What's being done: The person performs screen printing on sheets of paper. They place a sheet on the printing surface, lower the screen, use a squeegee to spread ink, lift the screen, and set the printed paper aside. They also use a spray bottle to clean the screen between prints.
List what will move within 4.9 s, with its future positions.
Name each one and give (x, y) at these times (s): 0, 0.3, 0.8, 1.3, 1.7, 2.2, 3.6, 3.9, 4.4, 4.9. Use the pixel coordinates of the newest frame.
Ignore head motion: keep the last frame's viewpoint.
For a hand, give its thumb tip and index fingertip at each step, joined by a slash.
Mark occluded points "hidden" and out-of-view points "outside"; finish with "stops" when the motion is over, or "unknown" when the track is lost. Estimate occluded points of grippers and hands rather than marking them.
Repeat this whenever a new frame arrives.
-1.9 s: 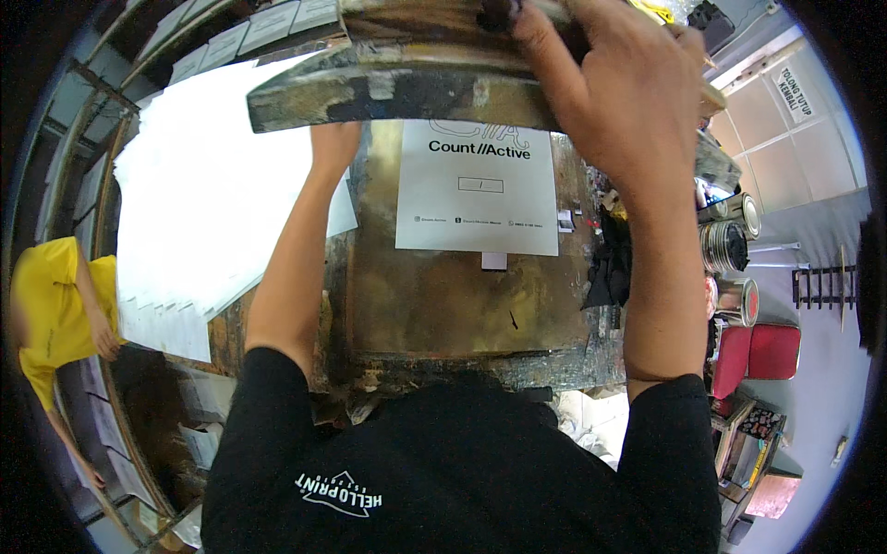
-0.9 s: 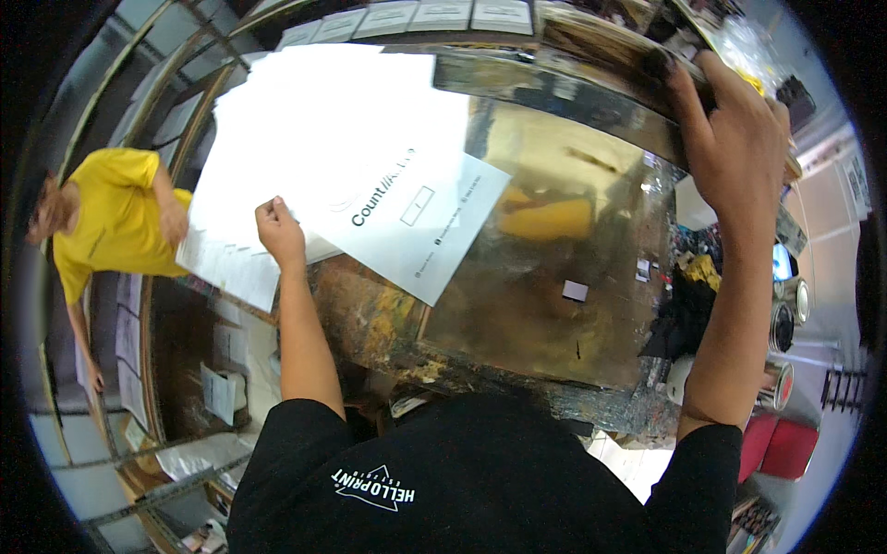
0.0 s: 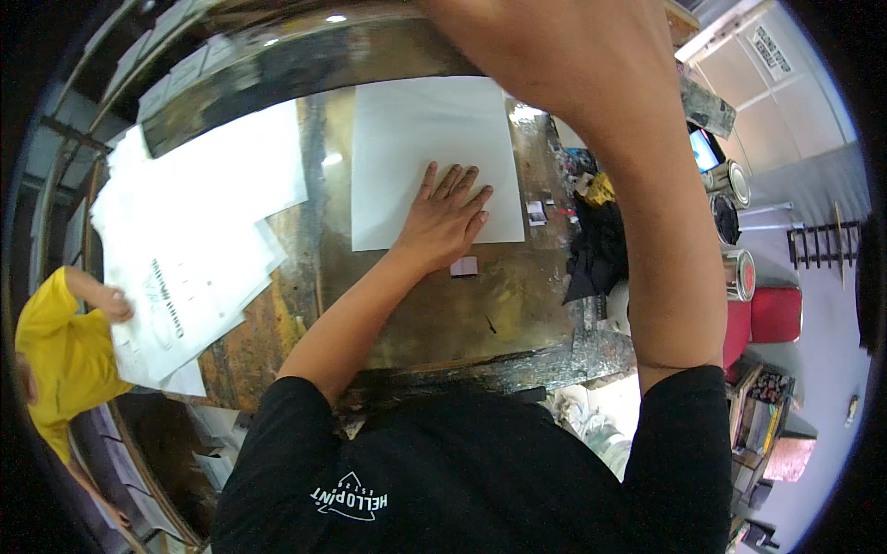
wooden screen printing frame: (402, 48) (412, 40) (441, 131) (434, 166) (434, 166) (431, 167) (389, 42) (402, 47) (423, 55) (413, 55)
wooden squeegee: hidden hidden (441, 113) (453, 244) (433, 108) (426, 49) hidden hidden (412, 2) outside
white paper sheet: (434, 163) (445, 167) (439, 249) hidden hidden hidden (442, 173) (432, 157) (220, 276) (175, 306)
left hand: (481, 216)/(485, 187) (493, 228)/(495, 202) (291, 230)/(240, 173) (369, 312)/(315, 258) (369, 326)/(313, 264) (366, 327)/(302, 275) (370, 83)/(359, 72) (324, 83)/(319, 88) (161, 336)/(160, 339) (354, 256)/(313, 184)
right hand: outside outside (433, 124)/(475, 84) (469, 249)/(457, 224) (449, 117)/(437, 90) (434, 52)/(424, 32) outside unknown

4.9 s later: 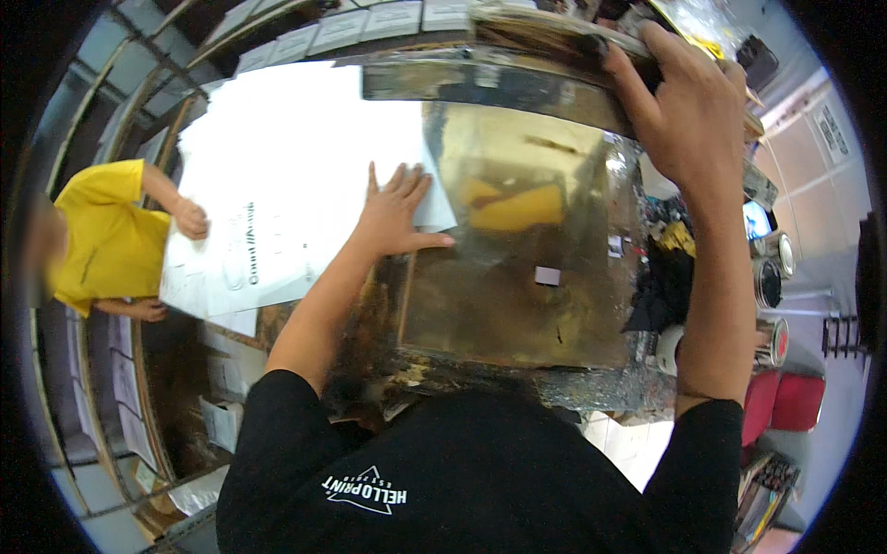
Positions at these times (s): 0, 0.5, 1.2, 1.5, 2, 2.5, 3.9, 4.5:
wooden screen printing frame: (541, 86) (524, 81) (546, 173) (534, 188) (534, 188) (534, 185) (527, 82) (526, 90)
wooden squeegee: (582, 39) (555, 36) (574, 189) (545, 255) (546, 130) (547, 82) hidden (578, 45)
white paper sheet: (395, 173) (617, 161) hidden hidden hidden hidden (545, 189) (380, 197)
left hand: (448, 247)/(423, 174) (593, 293)/(594, 214) (444, 251)/(407, 193) (446, 296)/(408, 240) (443, 312)/(408, 246) (446, 307)/(396, 252) (478, 102)/(478, 85) (269, 213)/(273, 221)
right hand: (609, 52)/(643, 43) (597, 15)/(653, 60) (578, 211)/(589, 170) (558, 272)/(558, 242) (555, 143)/(551, 118) (553, 85)/(547, 64) outside/(645, 59) (611, 52)/(639, 38)

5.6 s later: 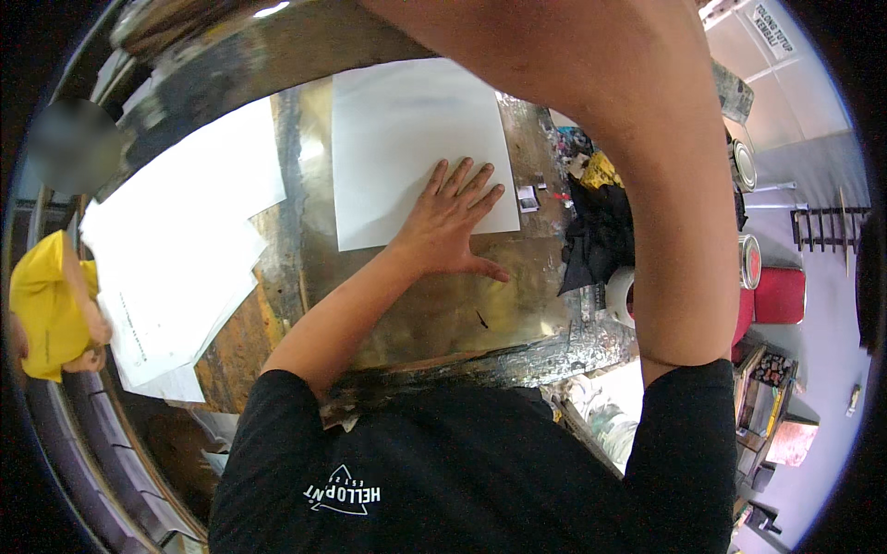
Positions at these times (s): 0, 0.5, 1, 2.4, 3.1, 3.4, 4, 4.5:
wooden screen printing frame: (360, 35) (369, 44) (413, 162) (419, 148) (380, 42) (364, 21) (382, 52) (377, 40)
wooden squeegee: hidden hidden (439, 235) (443, 200) outside outside outside outside
white paper sheet: (420, 152) (423, 164) hidden hidden (430, 162) (406, 151) (191, 295) (115, 309)
left hand: (502, 277)/(497, 186) (401, 233)/(341, 146) (353, 305)/(298, 257) (343, 300)/(283, 258) (333, 78)/(335, 57) (295, 84)/(291, 77) (142, 312)/(128, 315) (427, 275)/(410, 186)
right hand: outside (316, 2)/outside (461, 243)/(447, 215) (459, 199)/(444, 174) outside outside (407, 4)/outside outside

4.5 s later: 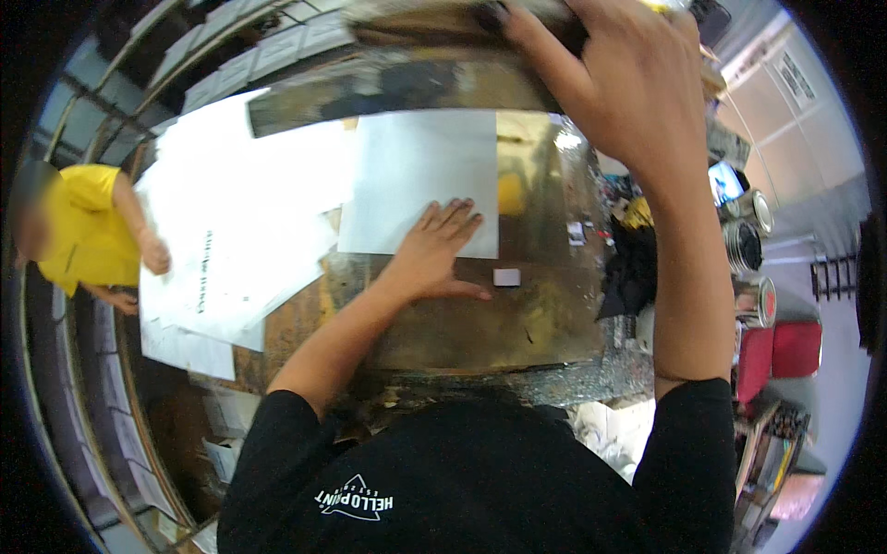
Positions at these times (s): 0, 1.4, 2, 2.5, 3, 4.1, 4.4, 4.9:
wooden screen printing frame: (471, 80) (483, 185) (483, 185) (484, 182) (492, 151) (459, 74) (475, 85) (475, 64)
wooden squeegee: (499, 22) (502, 257) (480, 89) (487, 113) (532, 197) (491, 20) (515, 37) (515, 118)
white paper sheet: (421, 183) hidden hidden hidden (475, 270) (318, 232) (149, 274) (149, 274)
left hand: (479, 293)/(472, 212) (412, 314)/(362, 264) (410, 330)/(354, 268) (402, 314)/(350, 266) (355, 241)/(304, 201) (208, 263)/(213, 269) (174, 296)/(164, 295) (502, 287)/(507, 210)
right hand: (503, 20)/(562, 19) (521, 258)/(509, 243) (490, 101)/(482, 75) (501, 128)/(492, 98) (512, 211)/(553, 182) (537, 22)/(587, 11) (546, 40)/(593, 30) outside/(564, 28)

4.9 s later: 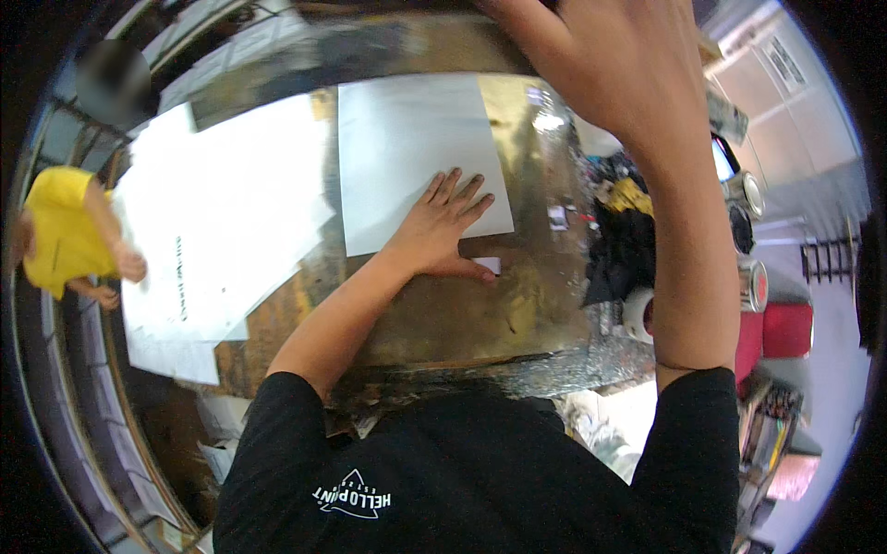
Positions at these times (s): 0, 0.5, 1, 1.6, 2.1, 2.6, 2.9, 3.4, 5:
wooden screen printing frame: (443, 44) (464, 47) (459, 167) (460, 170) (457, 176) (466, 159) (466, 73) (413, 24) (465, 161)
wooden squeegee: (486, 100) (488, 163) (488, 206) (463, 101) (461, 72) (492, 227) (488, 10) hidden (492, 258)
white paper sheet: (420, 163) (470, 173) hidden hidden hidden hidden (450, 188) (452, 151) (205, 260)
left hand: (482, 276)/(486, 196) (519, 299)/(528, 216) (383, 301)/(331, 250) (386, 324)/(333, 264) (387, 321)/(325, 271) (366, 277)/(308, 234) (333, 119)/(327, 116) (367, 88)/(362, 88) (444, 272)/(464, 246)
right hand: outside outside (504, 227)/(498, 187) (475, 109)/(465, 86) (471, 84)/(460, 55) (493, 238)/(509, 206) outside/(556, 10) outside (624, 206)/(671, 181)

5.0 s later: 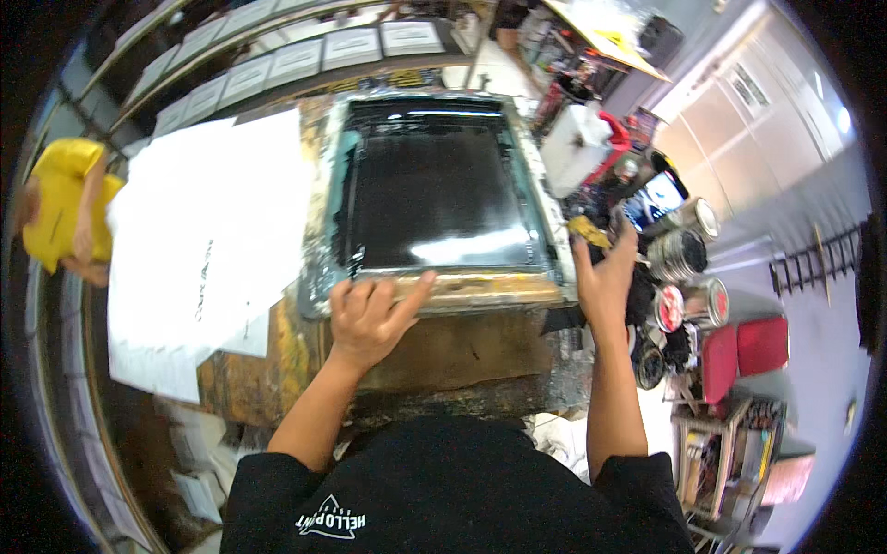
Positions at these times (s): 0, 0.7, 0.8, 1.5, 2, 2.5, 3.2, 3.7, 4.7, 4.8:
wooden screen printing frame: (437, 205) (436, 201) (441, 199) (437, 204) (439, 200) (440, 202) (443, 203) (446, 205) (425, 136) (431, 123)
wooden squeegee: (457, 288) (458, 293) (459, 293) (454, 291) (452, 289) (453, 289) (468, 286) (469, 287) (434, 125) (440, 104)
white plastic jug: (575, 148) (548, 146) (548, 138) (473, 92) (458, 95) (542, 110) (583, 138) (583, 161) hidden hidden
left hand: (415, 301)/(432, 277) (410, 298)/(438, 285) (415, 300)/(439, 287) (424, 302)/(448, 285) (426, 302)/(447, 283) (417, 298)/(441, 282) (418, 309)/(428, 272) (411, 313)/(424, 271) (272, 259)/(257, 244) (271, 263)/(252, 242)
right hand: (577, 240)/(621, 215) (540, 119)/(561, 98) (527, 117)/(547, 99) (435, 99)/(440, 79) (415, 97)/(420, 81) (502, 98)/(506, 96) (587, 123)/(618, 112) (577, 165)/(616, 168) (453, 129)/(496, 110) (456, 112)/(500, 97)

